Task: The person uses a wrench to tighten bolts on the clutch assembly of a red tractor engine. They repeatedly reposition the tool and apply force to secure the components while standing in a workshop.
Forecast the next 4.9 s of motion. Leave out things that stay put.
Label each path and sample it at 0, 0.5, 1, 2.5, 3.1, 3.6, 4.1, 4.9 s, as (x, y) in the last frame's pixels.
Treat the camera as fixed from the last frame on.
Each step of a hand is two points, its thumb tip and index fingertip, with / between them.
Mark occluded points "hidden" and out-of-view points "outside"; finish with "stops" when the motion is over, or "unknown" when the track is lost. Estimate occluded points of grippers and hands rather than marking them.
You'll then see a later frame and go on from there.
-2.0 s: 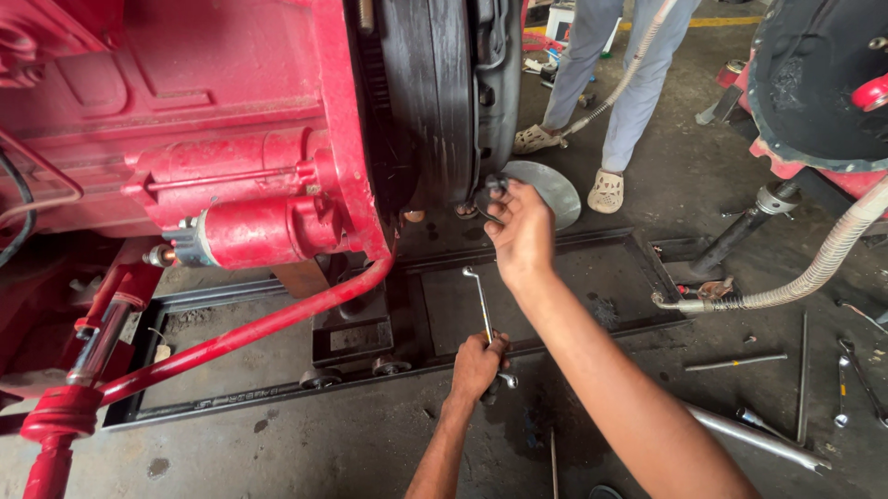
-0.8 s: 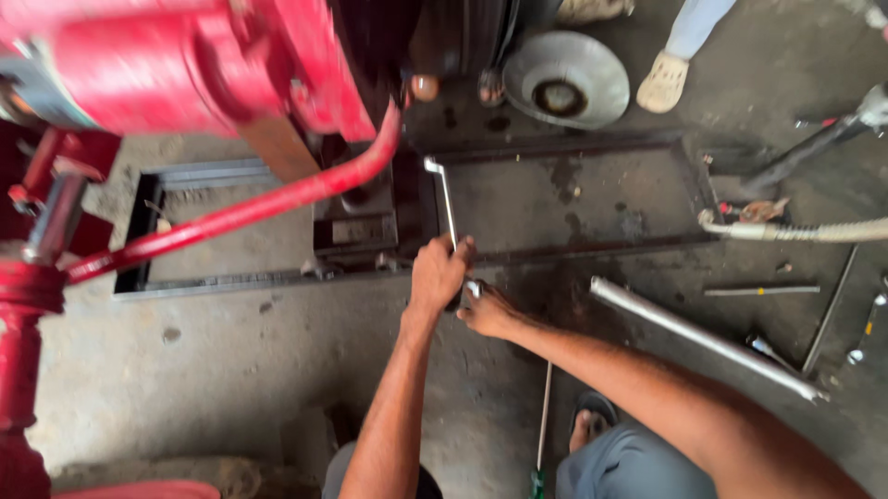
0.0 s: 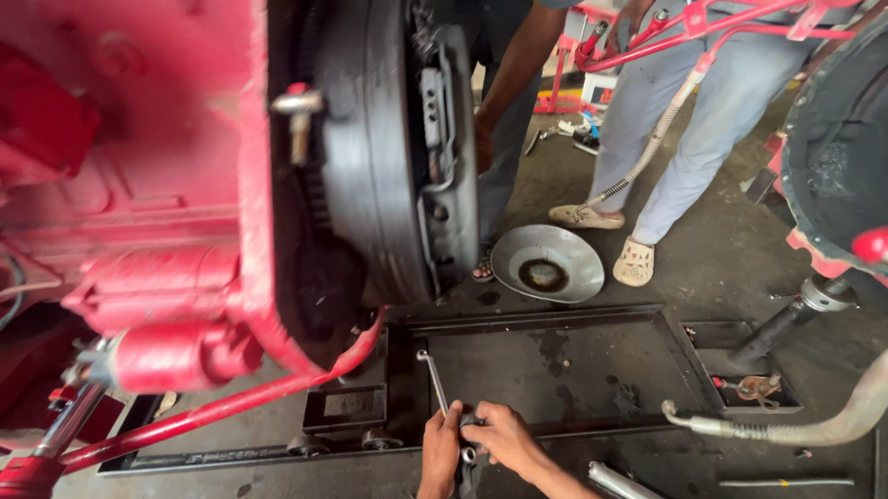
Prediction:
offset ring wrench with yellow band: (444, 405) (519, 493) outside outside outside outside outside outside
left hand: (455, 404)/(467, 419) (503, 449)/(511, 486) outside (288, 106)/(336, 35) outside outside outside (261, 90)/(319, 37)
right hand: (468, 425)/(472, 428) (503, 441)/(491, 432) outside outside outside outside outside outside

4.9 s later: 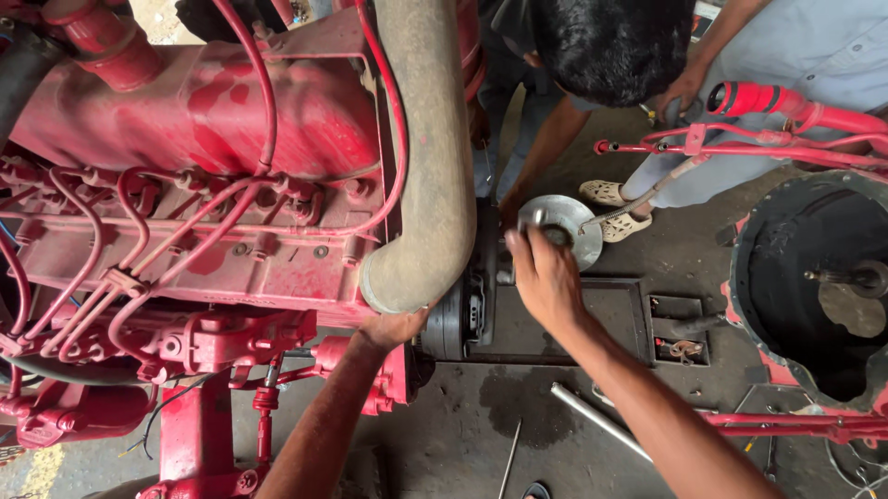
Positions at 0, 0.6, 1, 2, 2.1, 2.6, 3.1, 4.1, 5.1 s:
offset ring wrench with yellow band: (523, 231) (500, 165) (475, 330) (492, 181) (498, 207) (493, 310) (497, 188) (485, 309) (504, 220)
left hand: (407, 280)/(435, 272) (413, 289)/(430, 280) (423, 303)/(430, 285) (431, 303)/(439, 292) (431, 301)/(439, 292) (434, 301)/(436, 291) (431, 303)/(437, 292) (423, 300)/(423, 296) (430, 306)/(439, 298)
right hand: (512, 237)/(516, 241) (490, 170)/(491, 175) (460, 320)/(470, 316) (480, 174)/(492, 199) (479, 214)/(487, 228) (475, 269)/(479, 246) (466, 215)/(476, 210) (479, 257)/(476, 250) (481, 216)/(484, 221)

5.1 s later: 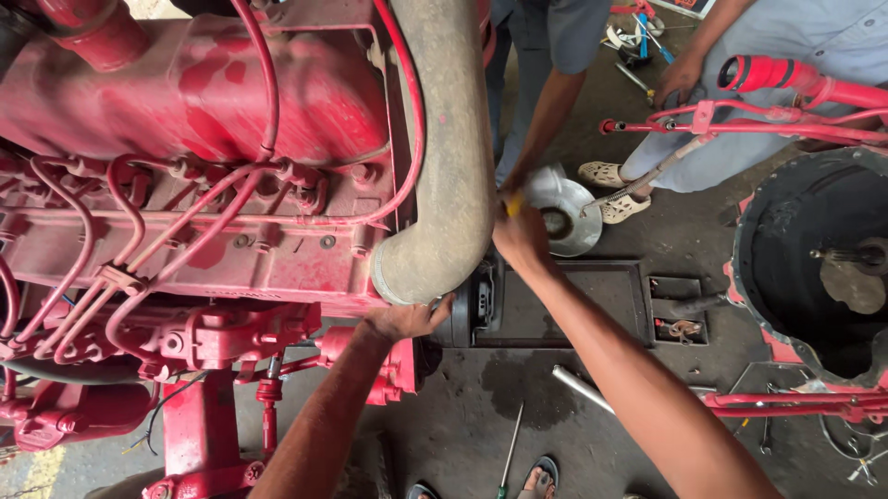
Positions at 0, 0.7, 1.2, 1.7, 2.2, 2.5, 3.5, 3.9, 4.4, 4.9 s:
offset ring wrench with yellow band: (515, 207) (522, 215) (520, 292) (508, 167) (501, 301) (511, 315) (451, 290) (456, 288) stops
left hand: (441, 296)/(451, 289) (443, 294)/(450, 289) (453, 289)/(446, 264) (452, 295)/(450, 276) (439, 288)/(442, 279) (426, 297)/(432, 280) (449, 301)/(449, 284) (453, 303)/(450, 285) (452, 295)/(451, 285) (449, 303)/(458, 286)
right hand: (491, 203)/(494, 208) (499, 207)/(501, 206) (507, 241)/(504, 232) (498, 192)/(502, 197) (486, 245)/(484, 224) (504, 246)/(503, 230) (486, 236)/(487, 222) (485, 238)/(481, 209) (484, 237)/(479, 204) (474, 235)/(476, 211)

